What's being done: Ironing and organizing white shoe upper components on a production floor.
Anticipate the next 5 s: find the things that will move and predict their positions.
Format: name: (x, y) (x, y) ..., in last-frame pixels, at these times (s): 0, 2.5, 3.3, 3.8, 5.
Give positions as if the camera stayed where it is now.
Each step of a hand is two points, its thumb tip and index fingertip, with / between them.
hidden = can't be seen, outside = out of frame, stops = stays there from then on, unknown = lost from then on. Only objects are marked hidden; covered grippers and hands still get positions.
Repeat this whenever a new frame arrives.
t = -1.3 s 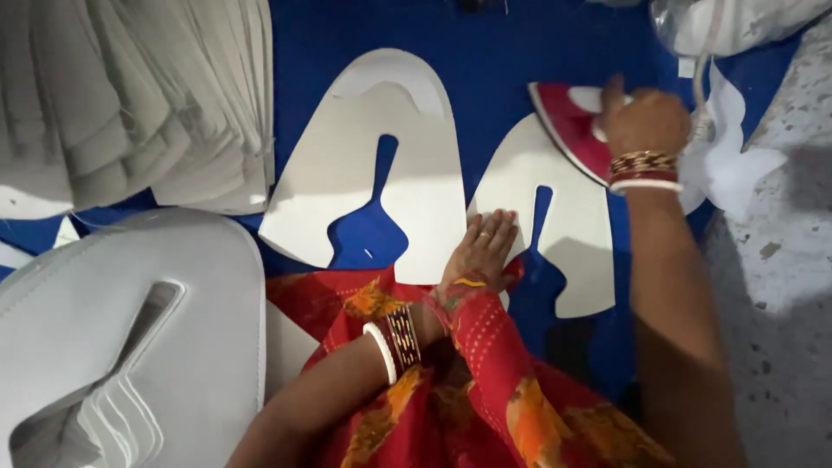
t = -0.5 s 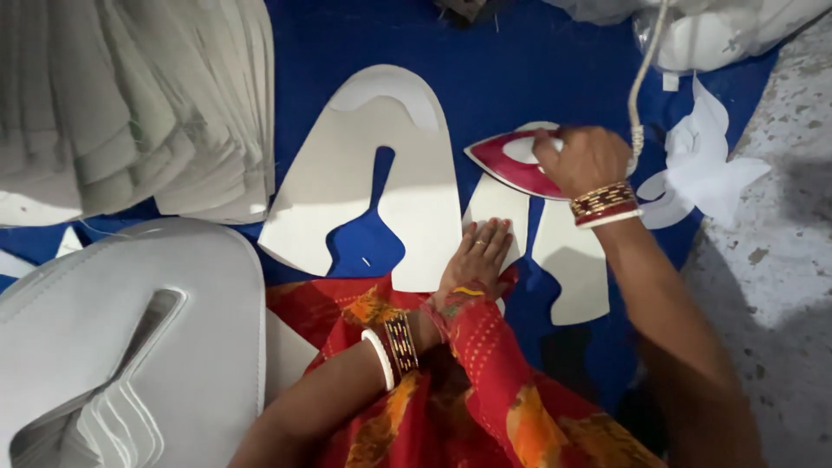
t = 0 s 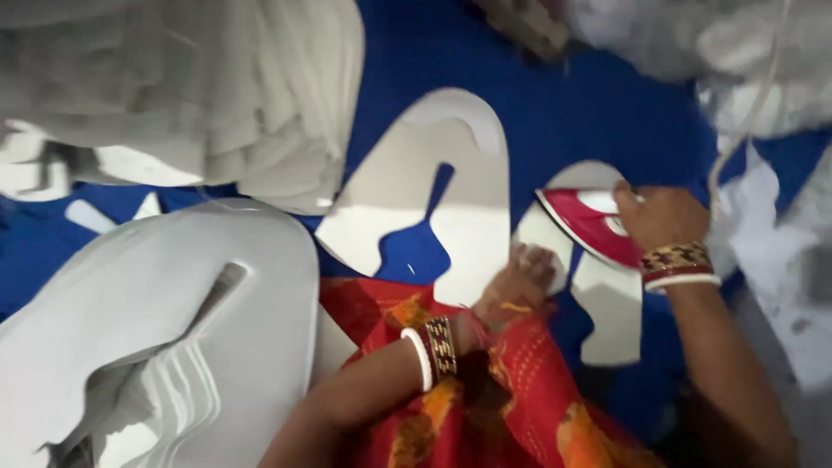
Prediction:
red and white electric iron: (601, 221) (477, 121) stops
white shoe upper: (578, 241) hidden outside hidden hidden
white shoe upper: (195, 292) outside (610, 181) (560, 243) (566, 247)
left hand: (547, 299)/(553, 261) outside (490, 279)/(500, 178) (502, 273)/(517, 224) (516, 276)/(526, 236)

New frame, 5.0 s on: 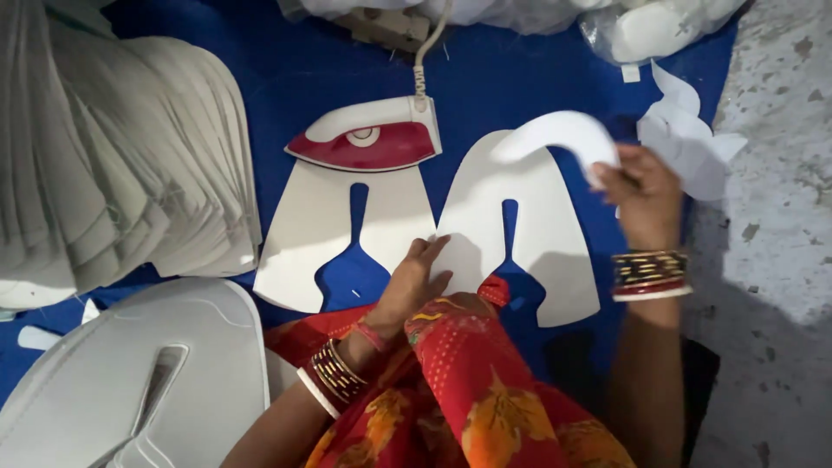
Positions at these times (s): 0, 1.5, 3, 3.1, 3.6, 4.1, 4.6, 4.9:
red and white electric iron: (367, 137) (367, 137) (388, 146) (384, 145) (336, 153) (337, 148) (349, 147) (349, 147)
thin white crescent toe patch: (566, 130) hidden (486, 152) stops
left hand: (448, 275)/(446, 234) (363, 276)/(341, 233) (357, 279)/(311, 224) (358, 279)/(312, 225) (356, 280)/(310, 225) (354, 279)/(310, 224) (359, 277)/(316, 223) (360, 276)/(316, 223)
right hand: (594, 164)/(606, 148) (472, 116)/(475, 109) (352, 130)/(408, 135) (348, 125)/(406, 128) (295, 156)/(338, 127) (296, 151)/(337, 118) (463, 173)/(494, 137) (461, 178)/(492, 139)

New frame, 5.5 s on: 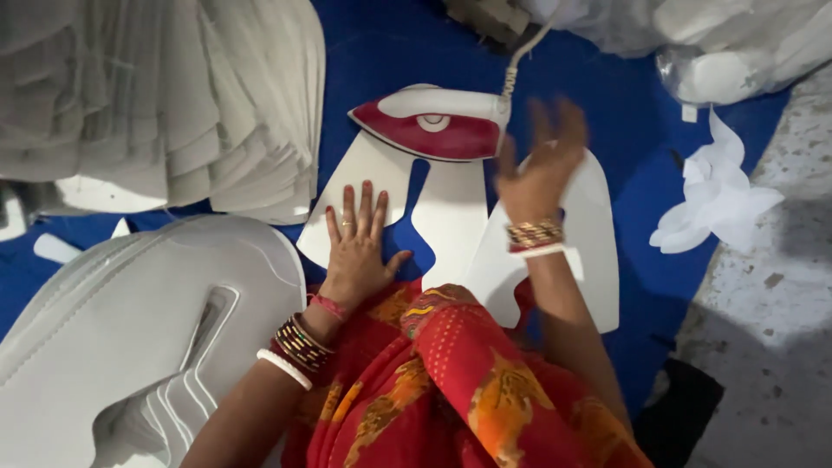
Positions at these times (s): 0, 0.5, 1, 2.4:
red and white electric iron: (435, 124) (427, 113) (432, 111) (447, 136)
right hand: (512, 143)/(548, 105) (394, 79)/(443, 88) (401, 70)/(446, 85) (424, 95)/(465, 113)

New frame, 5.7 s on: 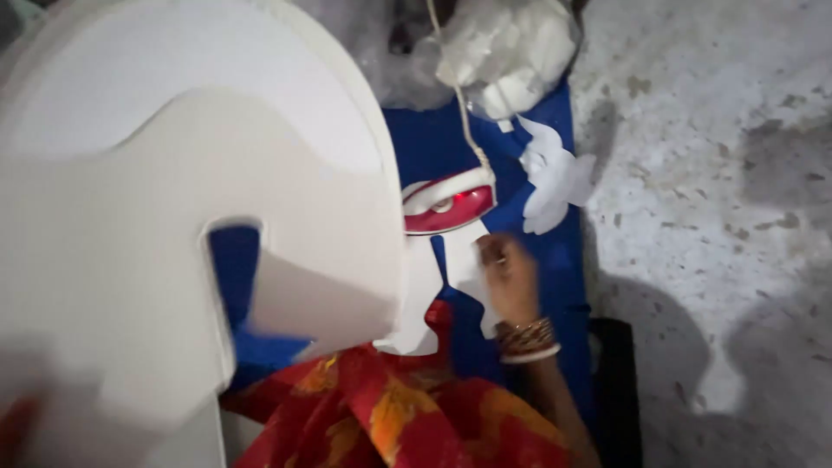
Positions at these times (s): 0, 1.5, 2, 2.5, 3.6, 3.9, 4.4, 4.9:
white shoe upper: hidden (327, 267) outside outside hidden hidden hidden hidden
white shoe upper: outside outside outside outside (285, 232) (294, 283) (280, 287) (273, 279)
thin white crescent toe patch: hidden (328, 194) (376, 195) (412, 195) (354, 173) (327, 162) (267, 212) (268, 210)
right hand: (481, 246)/(479, 245) (378, 209)/(379, 175) unknown

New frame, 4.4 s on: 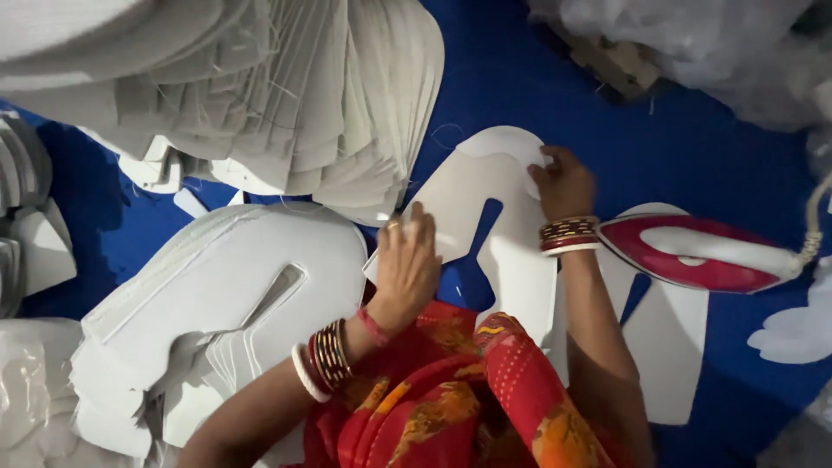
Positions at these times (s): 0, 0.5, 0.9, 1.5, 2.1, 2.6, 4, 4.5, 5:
red and white electric iron: (695, 254) (695, 254) (695, 254) (686, 248) (687, 251) (663, 261) (677, 250) (659, 249) (697, 266)
left hand: (434, 256)/(425, 211) (497, 219)/(488, 160) (497, 220)/(489, 161) (499, 212)/(490, 160) (574, 348)/(587, 295) (575, 351)/(583, 298) (573, 354)/(579, 299) stops
right hand: (532, 166)/(545, 148) (535, 165)/(543, 148) (539, 167)/(545, 149) (714, 226)/(734, 229) (711, 209)/(715, 245) (691, 221)/(689, 258) (717, 216)/(720, 249) (700, 215)/(699, 249) (755, 243)/(747, 273)

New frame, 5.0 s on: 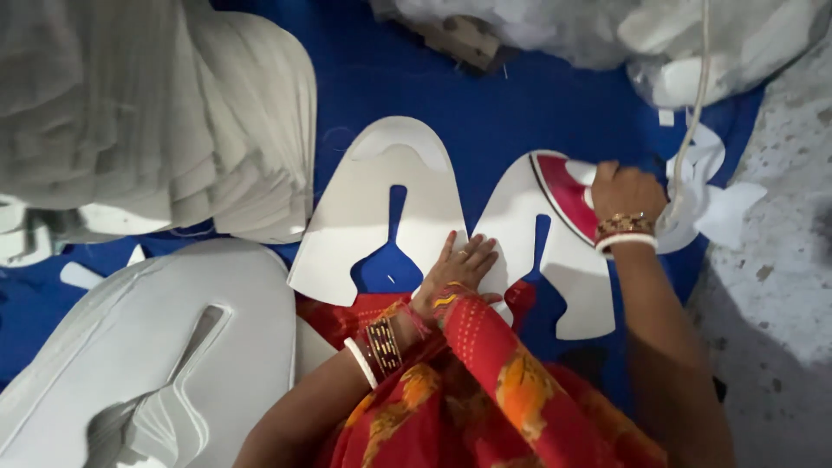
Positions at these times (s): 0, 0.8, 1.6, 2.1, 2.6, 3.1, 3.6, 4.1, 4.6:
red and white electric iron: (578, 192) (402, 145) (406, 130) stops
white shoe upper: (179, 334) (179, 334) (169, 356) (147, 376) outside (592, 112) (547, 240) (553, 237) (553, 237)
thin white crescent toe patch: hidden hidden hidden hidden hidden hidden (715, 196) (722, 193) (687, 173)
left hand: (501, 296)/(495, 250) (382, 321)/(384, 288) (108, 353)/outside (48, 398)/outside outside (372, 243)/(367, 159) (472, 270)/(468, 240) (481, 279)/(474, 245) (476, 277)/(476, 243)
right hand: (612, 160)/(617, 187) (395, 100)/(419, 125) outside unknown

